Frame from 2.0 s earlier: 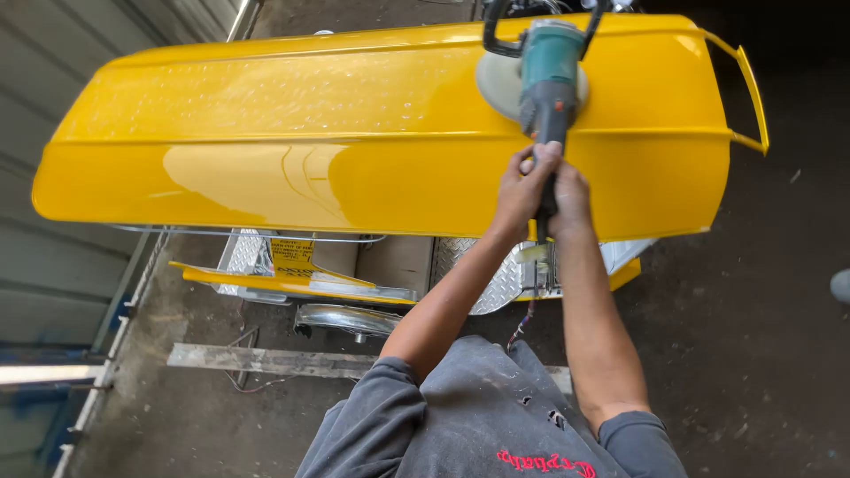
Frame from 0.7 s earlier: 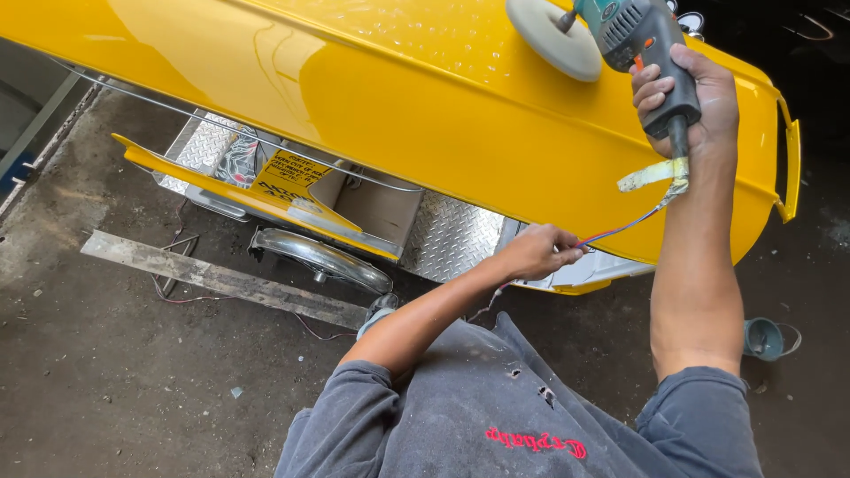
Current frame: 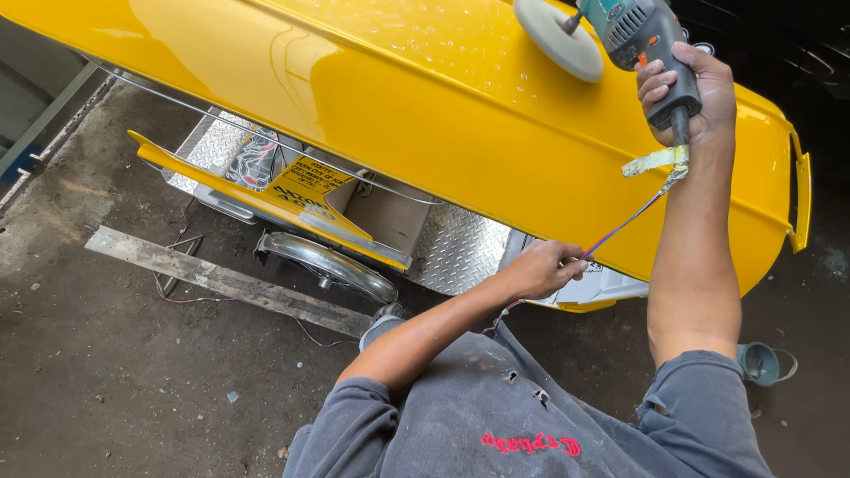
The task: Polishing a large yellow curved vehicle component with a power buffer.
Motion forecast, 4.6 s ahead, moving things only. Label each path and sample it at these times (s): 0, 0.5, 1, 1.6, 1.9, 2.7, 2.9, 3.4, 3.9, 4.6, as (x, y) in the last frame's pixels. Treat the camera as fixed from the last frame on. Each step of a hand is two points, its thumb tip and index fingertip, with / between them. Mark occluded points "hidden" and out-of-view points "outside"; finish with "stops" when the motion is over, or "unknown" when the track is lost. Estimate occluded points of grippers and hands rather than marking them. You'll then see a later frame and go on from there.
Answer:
teal and gray corded power buffer: (640, 29) (701, 42) (739, 43) (670, 29) (666, 35) (633, 36) (619, 29) (663, 58) (603, 66) (611, 75)
left hand: (584, 265)/(585, 264) (604, 263)/(607, 251) (624, 263)/(627, 254) (614, 245)/(618, 234) (615, 254)/(619, 244) (599, 127)/(575, 93) (590, 118)/(561, 82) (603, 114)/(591, 98) (529, 141)/(524, 121) (536, 140)/(532, 124)
right hand: (679, 46)/(645, 62) (746, 62)/(710, 77) (785, 73)/(743, 77) (716, 54)/(681, 65) (712, 66)/(677, 75) (612, 82)/(588, 98) (596, 79)/(576, 94) (619, 92)/(614, 98) (546, 116)/(540, 127) (556, 117)/(549, 122)

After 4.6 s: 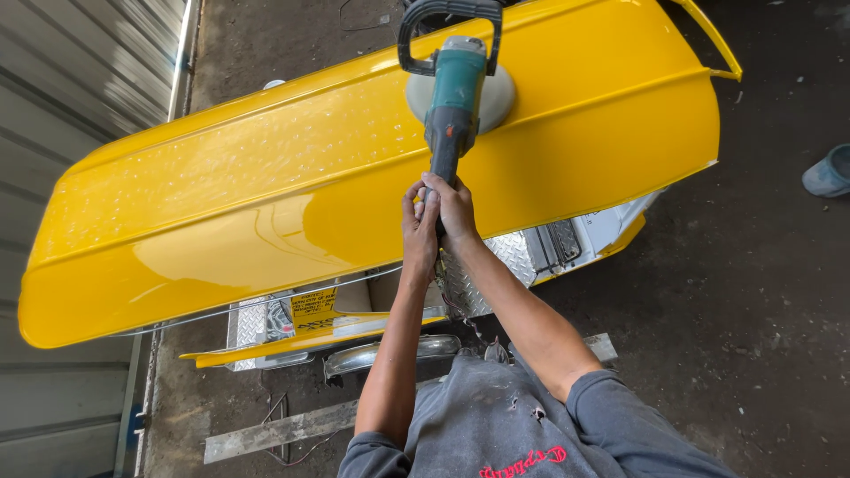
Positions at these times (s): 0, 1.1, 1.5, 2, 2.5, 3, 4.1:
teal and gray corded power buffer: (453, 113) (437, 103) (438, 62) (423, 56) (419, 46) (390, 49) (431, 49)
left hand: (432, 196)/(426, 182) (480, 198)/(441, 163) (473, 249)/(468, 235) (421, 270)/(420, 254) (426, 258)/(426, 244) (412, 248)/(410, 232) (454, 153)/(434, 133)
right hand: (429, 175)/(429, 180) (475, 121)/(461, 134) (479, 57)/(465, 76) (459, 47)/(447, 67) (456, 36)/(443, 58) (422, 35)/(418, 60) (451, 70)/(449, 77)

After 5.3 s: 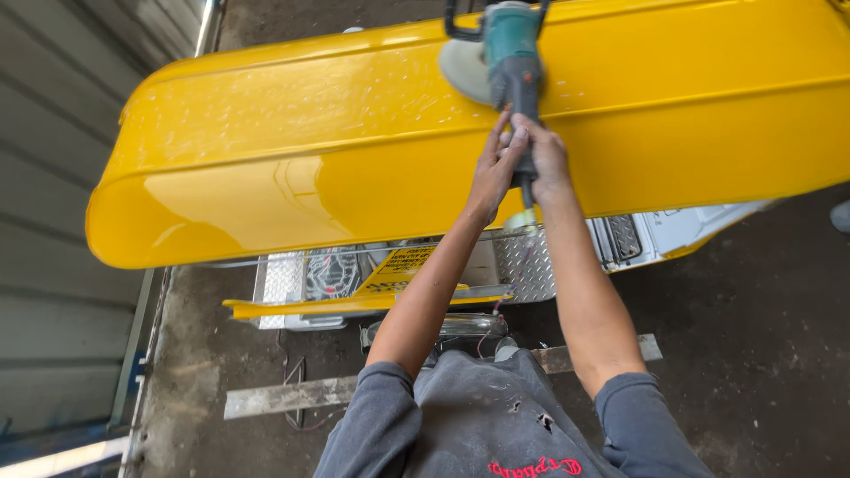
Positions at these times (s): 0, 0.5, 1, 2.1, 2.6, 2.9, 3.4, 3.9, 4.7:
teal and gray corded power buffer: (514, 69) (547, 76) (519, 70) (533, 63) (558, 62) (600, 62) (501, 65) (488, 81) (490, 114)
left hand: (520, 135)/(509, 112) (452, 197)/(434, 174) (454, 219)/(445, 167) (454, 220)/(449, 166) (446, 222)/(442, 169) (443, 223)/(438, 170) (446, 223)/(440, 169) (441, 161)/(427, 130) (482, 165)/(470, 141)
right hand: (522, 118)/(515, 123) (548, 133)/(544, 133) (510, 129)/(509, 126) (503, 136)/(508, 122) (525, 134)/(532, 121) (548, 120)/(556, 111) (470, 136)/(477, 121) (451, 152)/(460, 147) (431, 198)/(438, 188)

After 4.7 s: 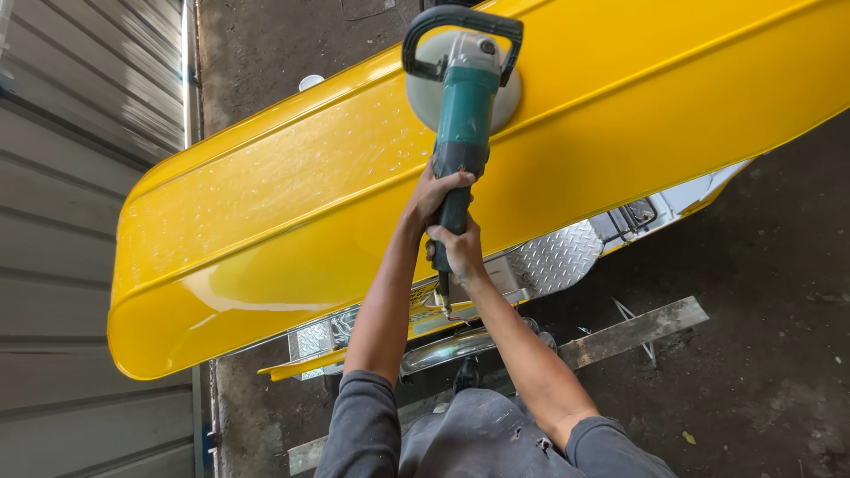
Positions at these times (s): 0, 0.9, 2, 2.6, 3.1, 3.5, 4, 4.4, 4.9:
teal and gray corded power buffer: (464, 126) (434, 172) (465, 165) (388, 185) (459, 141) (473, 140) (399, 156) (450, 127) (449, 122)
left hand: (471, 179)/(454, 157) (449, 227)/(430, 200) (480, 224)/(460, 194) (414, 236)/(401, 220) (473, 183)/(460, 172) (489, 186)/(475, 173) (422, 189)/(418, 182) (460, 143)/(469, 157) (438, 127)/(460, 134)
right hand: (430, 227)/(435, 214) (422, 275)/(423, 260) (447, 271)/(449, 259) (401, 293)/(400, 277) (443, 242)/(445, 233) (458, 243)/(460, 234) (410, 254)/(412, 243) (436, 207)/(443, 203) (438, 202)/(443, 200)

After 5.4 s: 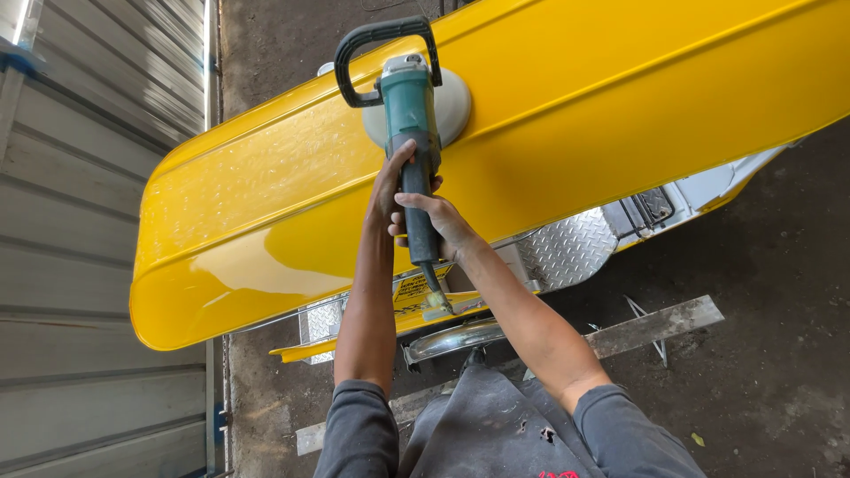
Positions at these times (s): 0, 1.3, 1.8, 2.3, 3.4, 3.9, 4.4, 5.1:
teal and gray corded power buffer: (410, 127) (471, 109) (491, 121) (472, 98) (452, 67) (459, 84) (449, 91) (457, 96)
left hand: (408, 142)/(421, 153) outside unknown
right hand: (401, 196)/(397, 201) (472, 150)/(467, 144) (494, 139)/(488, 133) (476, 136)/(470, 132) (455, 111)/(453, 113) (461, 120)/(458, 126) (461, 126)/(452, 133) (465, 129)/(456, 137)

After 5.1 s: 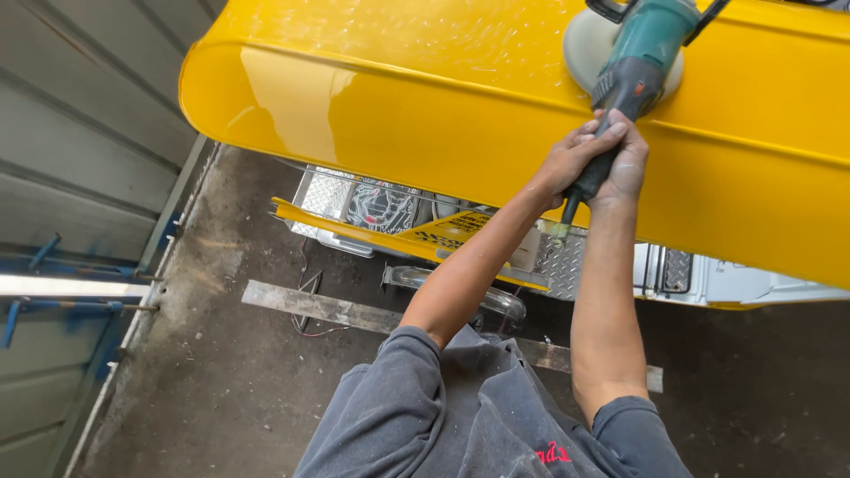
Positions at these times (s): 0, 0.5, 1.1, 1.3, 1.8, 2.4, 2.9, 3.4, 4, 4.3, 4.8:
teal and gray corded power buffer: (639, 69) (628, 139) (638, 79) (649, 79) (660, 90) (627, 83) (637, 88) (627, 106) (562, 84) (567, 88) (608, 78)
left hand: (617, 127)/(616, 121) (590, 267)/(580, 266) (651, 347)/(660, 337) (580, 373)/(573, 380) (472, 326)/(466, 343) (454, 301)/(438, 317) (545, 154)/(554, 161) (571, 141)/(573, 162) (514, 139)/(522, 147) (513, 146)/(521, 148) (544, 136)/(549, 128)
right hand: (622, 109)/(604, 112) (666, 95)/(639, 100) (623, 117)/(611, 115) (624, 116)/(613, 116) (625, 123)/(611, 127) (591, 126)/(580, 130) (598, 123)/(586, 129) (587, 135)/(574, 141) (529, 130)/(517, 130) (525, 140)/(516, 129) (556, 127)/(549, 114)

